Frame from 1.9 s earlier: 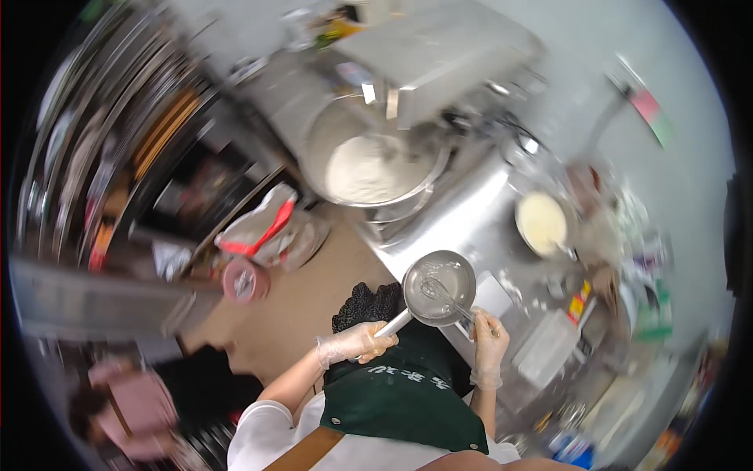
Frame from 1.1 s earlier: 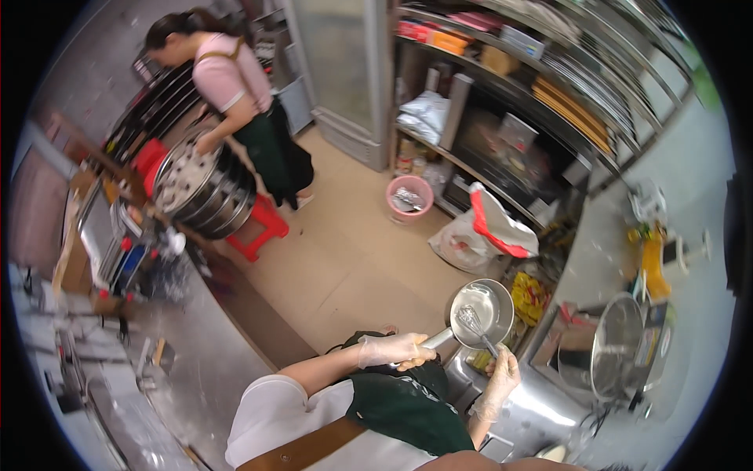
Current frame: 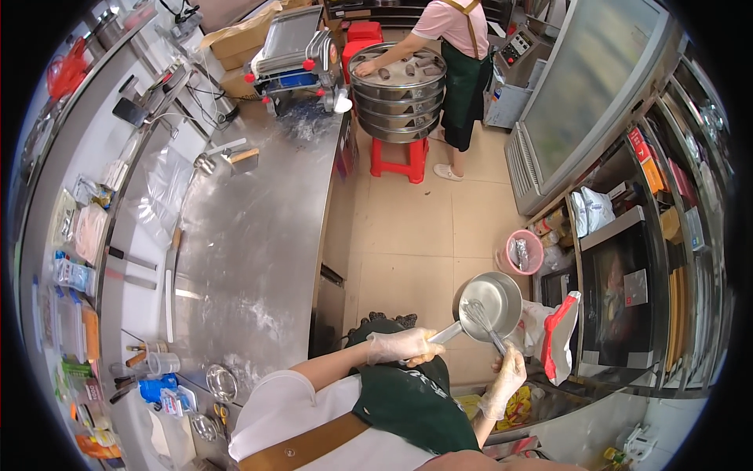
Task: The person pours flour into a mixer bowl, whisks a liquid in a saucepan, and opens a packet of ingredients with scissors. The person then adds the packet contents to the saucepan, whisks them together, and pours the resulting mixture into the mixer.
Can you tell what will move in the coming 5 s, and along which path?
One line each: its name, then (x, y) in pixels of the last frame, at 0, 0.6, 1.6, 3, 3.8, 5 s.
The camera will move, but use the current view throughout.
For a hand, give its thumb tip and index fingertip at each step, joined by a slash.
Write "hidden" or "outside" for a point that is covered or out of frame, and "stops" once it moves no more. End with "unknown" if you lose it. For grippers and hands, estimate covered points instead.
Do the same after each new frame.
small steel saucepan: (489, 306) (479, 310) (346, 195) (282, 187) stops
metal whisk: (485, 324) (479, 327) (343, 199) (289, 178) stops
left hand: (445, 350)/(437, 353) (439, 352)/(431, 356) (351, 256)/(351, 262) (302, 276)/(298, 277) (264, 189)/(264, 189) (302, 153)/(303, 148)
right hand: (512, 348)/(506, 344) (508, 347)/(502, 344) (411, 206)/(405, 209) (312, 165)/(312, 166) (382, 116)/(383, 116) (401, 100)/(401, 99)

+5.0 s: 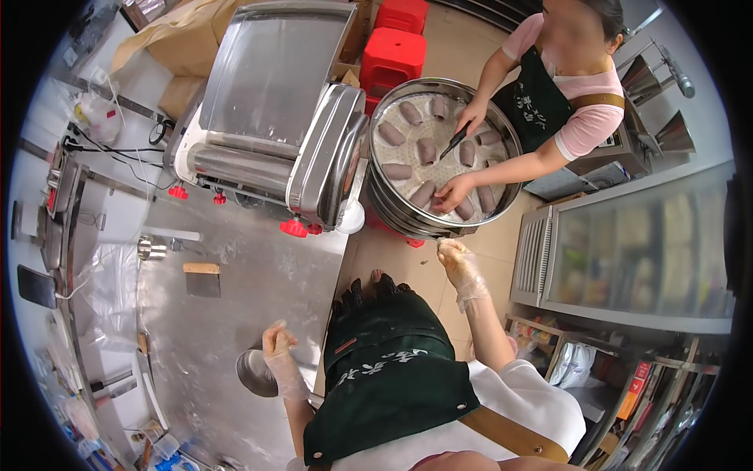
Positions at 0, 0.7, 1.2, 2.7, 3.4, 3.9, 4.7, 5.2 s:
left hand: (283, 334)/(284, 326) (300, 316)/(302, 309) (300, 319)/(300, 312) (304, 335)/(305, 329) (306, 332)/(306, 325) (307, 331)/(307, 325) (309, 333)/(309, 326) (313, 332)/(313, 325)
right hand: (441, 249)/(441, 243) (447, 261)/(449, 255) (440, 254)/(441, 249) (425, 198)/(423, 196) (424, 198)/(421, 197) (425, 206)/(424, 200) (426, 211)/(426, 196) (429, 204)/(425, 196)

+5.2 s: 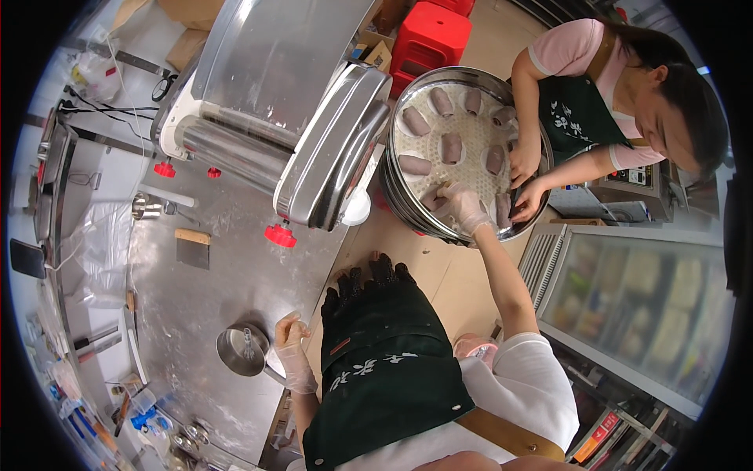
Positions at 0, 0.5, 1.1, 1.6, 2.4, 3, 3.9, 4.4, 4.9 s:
small steel saucepan: (242, 349) (242, 349) (259, 338) (241, 348) (240, 375) (254, 416) outside outside outside
metal whisk: (247, 341) (247, 341) (251, 354) (236, 359) (247, 401) (251, 432) outside outside outside
left hand: (297, 325)/(298, 318) (290, 344)/(292, 340) (281, 375)/(282, 373) (273, 385)/(280, 386) (286, 406)/(294, 401) (308, 428)/(314, 419) outside outside outside
right hand: (443, 205)/(440, 195) (423, 221)/(425, 220) (273, 329)/(274, 308) (261, 351)/(254, 342) (270, 383)/(259, 380) (271, 413)/(260, 417) outside outside outside

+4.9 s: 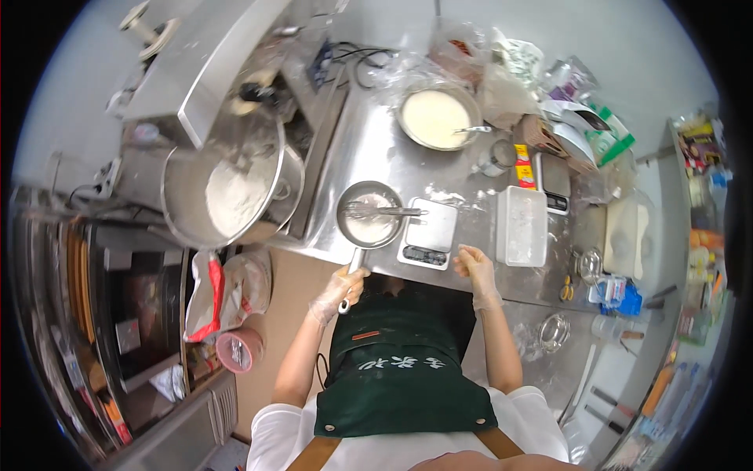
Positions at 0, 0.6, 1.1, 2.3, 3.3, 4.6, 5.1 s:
red and yellow packet: (525, 173) (525, 173) (519, 177) (504, 239) (504, 243) (431, 244) (421, 257)
left hand: (364, 273)/(367, 276) (303, 275)/(295, 269) (341, 238)/(335, 229) (466, 240)/(456, 227) (446, 243)/(451, 239) (415, 235)/(413, 233) (416, 238)/(416, 235)
right hand: (461, 249)/(459, 246) (516, 175)/(523, 170) (506, 181)/(516, 178) (473, 234)/(464, 228) (471, 247)/(464, 240) (419, 224)/(419, 227) (418, 228)/(418, 230)

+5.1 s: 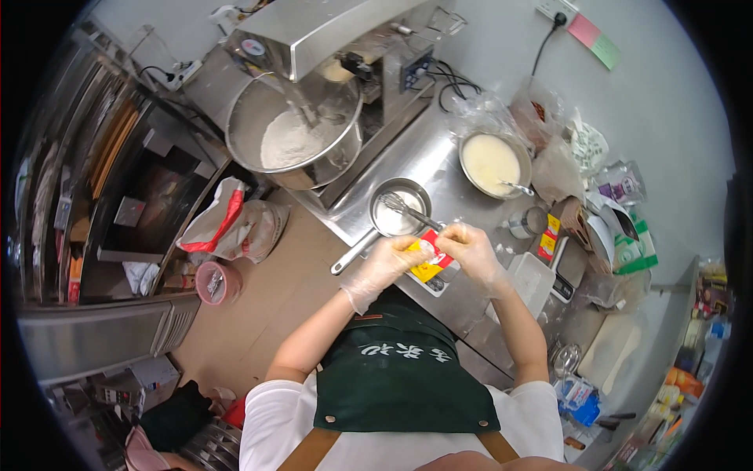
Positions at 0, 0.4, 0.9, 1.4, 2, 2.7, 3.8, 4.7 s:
red and yellow packet: (429, 257) (428, 256) (428, 253) (447, 302) (414, 280) (419, 269) (425, 292) (448, 297)
yellow-handled scissors: (542, 367) (542, 367) (542, 367) (542, 367) (536, 364) (528, 361) (446, 323) (518, 350)
left hand: (430, 251)/(431, 250) (432, 254)/(436, 250) (430, 250)/(430, 249) (448, 306)/(450, 305) (419, 283)/(420, 282) (425, 268)/(426, 268) (427, 294)/(430, 294) (455, 302)/(454, 302)
right hand: (436, 244)/(435, 246) (436, 250)/(440, 248) (447, 250)/(445, 248) (455, 312)/(459, 312) (535, 372)/(534, 371) (535, 353)/(530, 344) (426, 349)/(448, 319) (503, 345)/(518, 338)

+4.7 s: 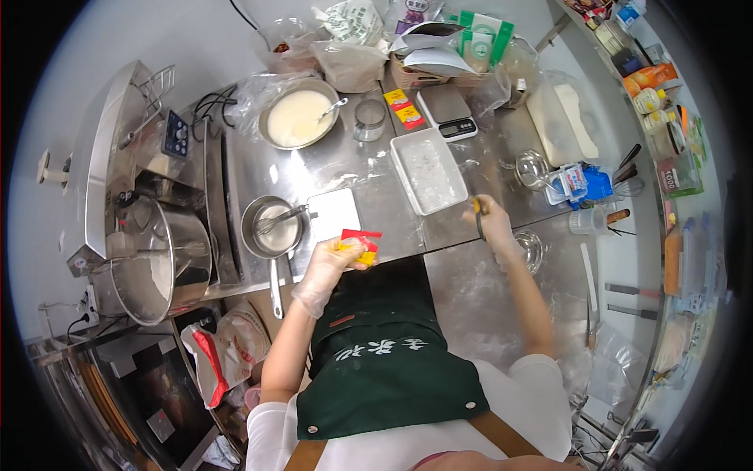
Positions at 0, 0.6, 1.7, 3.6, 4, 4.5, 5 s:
red and yellow packet: (359, 247) (390, 272) (300, 238) (310, 447) (268, 435) (261, 402) (284, 305)
red packet top strip: (364, 233) (406, 251) (355, 251) (259, 394) hidden hidden hidden
left hand: (366, 246)/(370, 245) (391, 265)/(399, 273) (291, 271)/(287, 256) (307, 443)/(302, 444) (267, 443)/(259, 441) (262, 406)/(246, 399) (275, 326)/(262, 321)
right hand: (460, 222)/(467, 203) (403, 236)/(385, 232) (297, 238)/(293, 243) (265, 381)/(264, 377) (267, 422)/(267, 423) (269, 397)/(267, 395) (301, 293)/(294, 293)

